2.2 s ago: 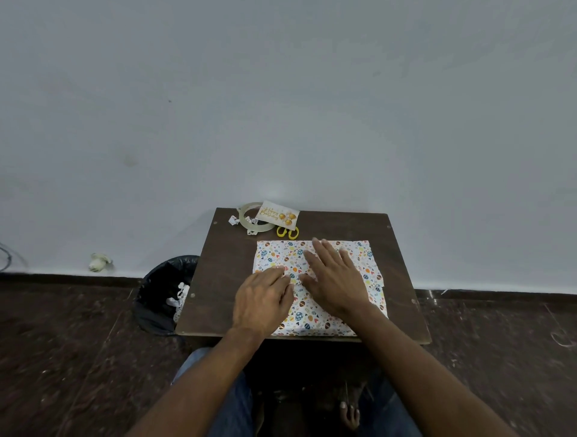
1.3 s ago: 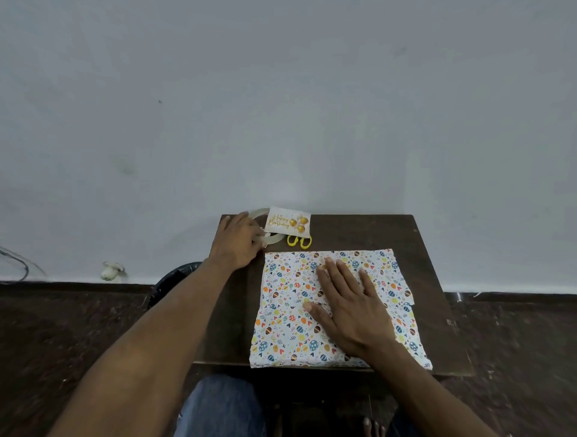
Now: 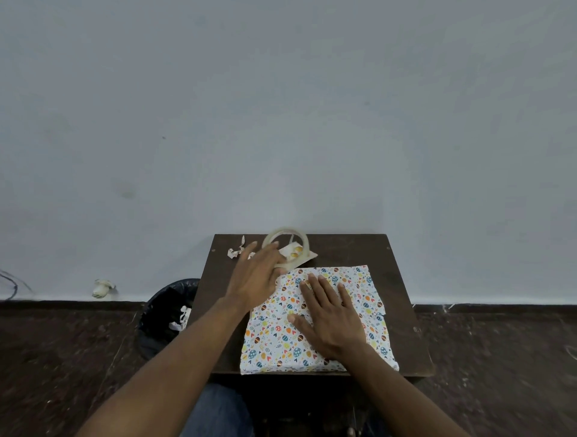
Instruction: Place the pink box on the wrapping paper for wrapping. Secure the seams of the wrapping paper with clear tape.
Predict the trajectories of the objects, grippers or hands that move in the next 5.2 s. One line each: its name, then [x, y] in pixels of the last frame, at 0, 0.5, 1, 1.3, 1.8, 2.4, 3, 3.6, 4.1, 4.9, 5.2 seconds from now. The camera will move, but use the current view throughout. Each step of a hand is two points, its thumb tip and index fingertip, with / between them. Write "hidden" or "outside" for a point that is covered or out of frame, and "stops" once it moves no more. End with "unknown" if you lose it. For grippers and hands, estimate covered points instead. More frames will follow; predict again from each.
roll of clear tape: [286, 248] [292, 246] [282, 252] [309, 275] [314, 297] [315, 302] [317, 313] [326, 332] [327, 337] [324, 334] [320, 347]
left hand: [281, 268]/[282, 260] [286, 256]/[286, 251] [285, 268]/[287, 267] [306, 290]/[309, 281] [299, 289]/[311, 305] [295, 283]/[300, 273] [302, 297]/[308, 293] [310, 313]/[312, 317] [303, 319]/[313, 314] [304, 321]/[314, 321] [311, 333]/[319, 330]
right hand: [292, 313]/[303, 277] [291, 315]/[304, 289] [303, 294]/[308, 273] [317, 285]/[309, 280] [323, 282]/[318, 274] [317, 297]/[319, 290] [305, 310]/[308, 302] [312, 319]/[312, 283] [322, 315]/[323, 275] [326, 324]/[326, 292] [324, 337]/[322, 325]

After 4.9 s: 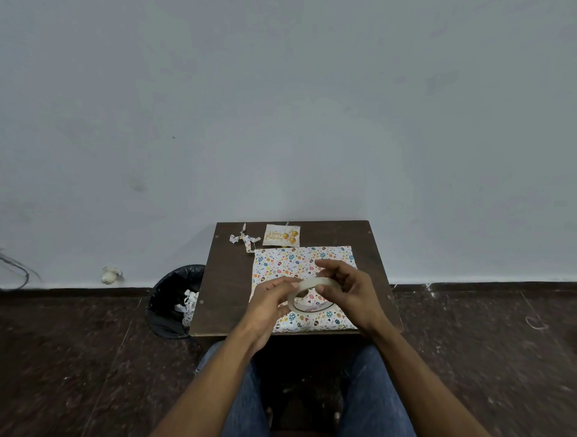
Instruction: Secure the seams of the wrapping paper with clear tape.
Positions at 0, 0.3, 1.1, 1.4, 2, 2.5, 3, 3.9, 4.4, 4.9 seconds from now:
roll of clear tape: [314, 295] [311, 304] [301, 291] [306, 280] [307, 280] [308, 281] [311, 279] [319, 291] [316, 286] [312, 297]
left hand: [298, 287]/[306, 286] [304, 295]/[310, 292] [299, 274]/[310, 278] [301, 279]/[315, 278] [298, 285]/[314, 281] [296, 286]/[314, 282] [295, 291]/[309, 277] [293, 277]/[295, 280] [305, 288]/[305, 283] [305, 284]/[302, 290]
right hand: [315, 287]/[315, 264] [314, 297]/[312, 288] [296, 304]/[301, 291] [296, 302]/[300, 288] [296, 305]/[298, 290] [296, 307]/[298, 292] [298, 301]/[301, 288] [312, 302]/[313, 296] [306, 301]/[307, 295] [311, 302]/[310, 284]

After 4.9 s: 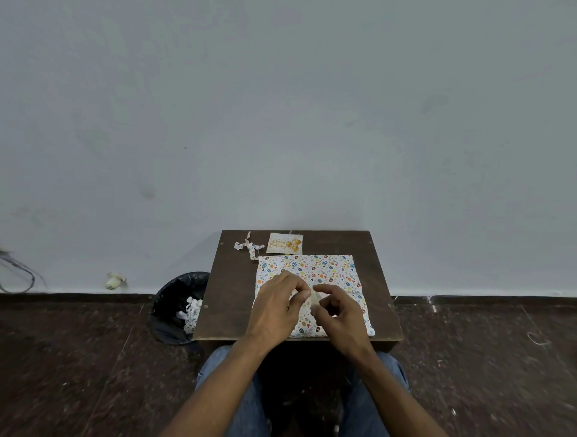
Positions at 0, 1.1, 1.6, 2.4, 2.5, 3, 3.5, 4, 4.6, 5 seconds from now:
roll of clear tape: [315, 301] [306, 312] [309, 314] [261, 275] [263, 273] [259, 268] [257, 268] [259, 267] [252, 261] [249, 265]
birthday card with gold balloons: [285, 244] [285, 244] [285, 244] [285, 244] [285, 244] [286, 246] [289, 236] [330, 243] stops
left hand: [308, 288]/[305, 294] [296, 283]/[295, 271] [301, 281]/[304, 285] [264, 258]/[265, 253] [260, 259]/[261, 253] [254, 259]/[251, 250] [252, 258]/[249, 248] [255, 255]/[253, 245] [249, 251]/[247, 242] [247, 256]/[247, 245]
right hand: [313, 306]/[312, 288] [300, 293]/[301, 285] [300, 290]/[299, 284] [306, 247]/[304, 245] [307, 241]/[306, 240] [295, 242]/[302, 231] [303, 229]/[306, 227] [346, 232]/[347, 227] [282, 243]/[292, 245] [285, 248]/[292, 249]

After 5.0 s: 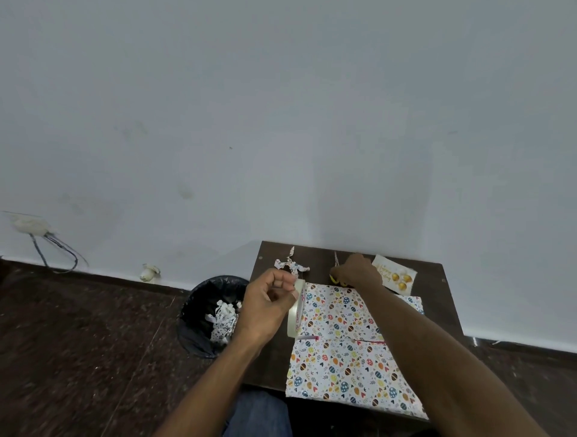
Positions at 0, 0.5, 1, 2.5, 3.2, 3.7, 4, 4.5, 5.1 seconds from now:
roll of clear tape: [296, 308] [308, 322] [317, 341] [348, 354] [352, 350] [351, 345] [352, 338] [363, 326] [365, 331]
yellow-handled scissors: [336, 273] [357, 304] [369, 366] [451, 354] stops
small piece of clear tape: hidden hidden hidden hidden hidden hidden [315, 304] [275, 324] [275, 323]
left hand: [293, 293]/[296, 282] [305, 302]/[305, 290] [315, 320]/[319, 305] [343, 330]/[350, 307] [346, 329]/[344, 303] [344, 331]/[341, 305] [317, 315]/[316, 303] [273, 319]/[276, 329] [277, 320]/[254, 301]
right hand: [334, 274]/[343, 276] [361, 303]/[354, 305] [359, 348]/[365, 341] [444, 357]/[458, 361] [348, 337]/[352, 337] [352, 331]/[345, 324] [357, 322]/[351, 321] [369, 313]/[366, 310] [368, 318]/[364, 314]

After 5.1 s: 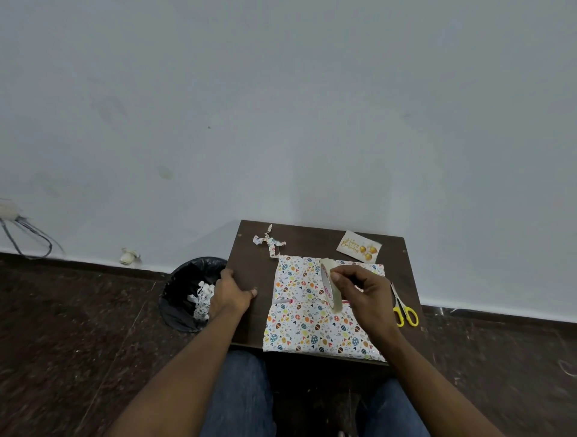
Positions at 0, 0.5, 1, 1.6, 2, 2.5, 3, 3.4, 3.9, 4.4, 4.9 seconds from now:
roll of clear tape: [331, 286] [328, 299] [330, 304] [330, 319] [324, 318] [318, 322] [325, 312] [321, 317] stops
yellow-handled scissors: [402, 307] [402, 307] [402, 307] [402, 307] [402, 307] [402, 307] [402, 307] [402, 307] [401, 306] [402, 295] [382, 294]
left hand: [256, 288]/[235, 273] [320, 286]/[323, 276] [325, 288]/[326, 285] [325, 293]/[326, 294] [321, 289]/[315, 263] [320, 287]/[325, 284] [333, 295]/[334, 274] [322, 289]/[329, 270] [322, 292]/[331, 273] [323, 298]/[334, 279] [322, 296]/[333, 278]
right hand: [334, 275]/[330, 271] [328, 291]/[325, 284] [325, 298]/[328, 271] [325, 301]/[324, 291] [323, 299]/[319, 296] [317, 304]/[316, 290] [324, 305]/[327, 279] [346, 313]/[346, 287] [399, 313]/[414, 316] [401, 308]/[403, 310] [380, 300]/[394, 308]

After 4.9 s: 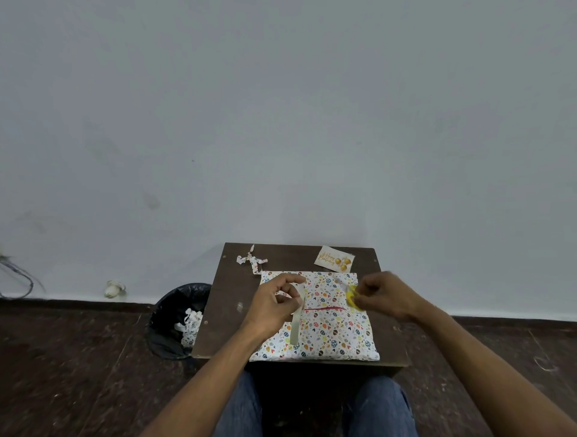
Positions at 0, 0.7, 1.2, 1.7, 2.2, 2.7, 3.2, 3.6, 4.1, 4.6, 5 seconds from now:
roll of clear tape: [297, 319] [298, 323] [300, 329] [297, 324] [300, 323] [308, 316] [310, 304] [375, 285] [379, 288] stops
yellow-handled scissors: [350, 293] [334, 316] [331, 313] [359, 312] [379, 319] stops
small piece of clear tape: hidden hidden hidden hidden hidden [296, 270] [278, 266] [292, 286] [302, 287] [308, 295] [308, 300]
left hand: [299, 299]/[306, 282] [301, 303]/[308, 284] [304, 307]/[312, 287] [298, 303]/[304, 275] [299, 304]/[304, 276] [302, 299]/[299, 269] [299, 295]/[279, 263] [294, 306]/[296, 282] [299, 310]/[306, 287] [300, 318]/[311, 293] [300, 322]/[310, 300]
right hand: [349, 299]/[362, 305] [340, 324]/[346, 325] [334, 320]/[344, 322] [356, 315]/[375, 328] [382, 333]/[390, 339] [307, 323]/[311, 316] [300, 325]/[308, 327] [372, 298]/[376, 297] [368, 291]/[371, 294] [306, 294]/[305, 301] [307, 302]/[308, 310]

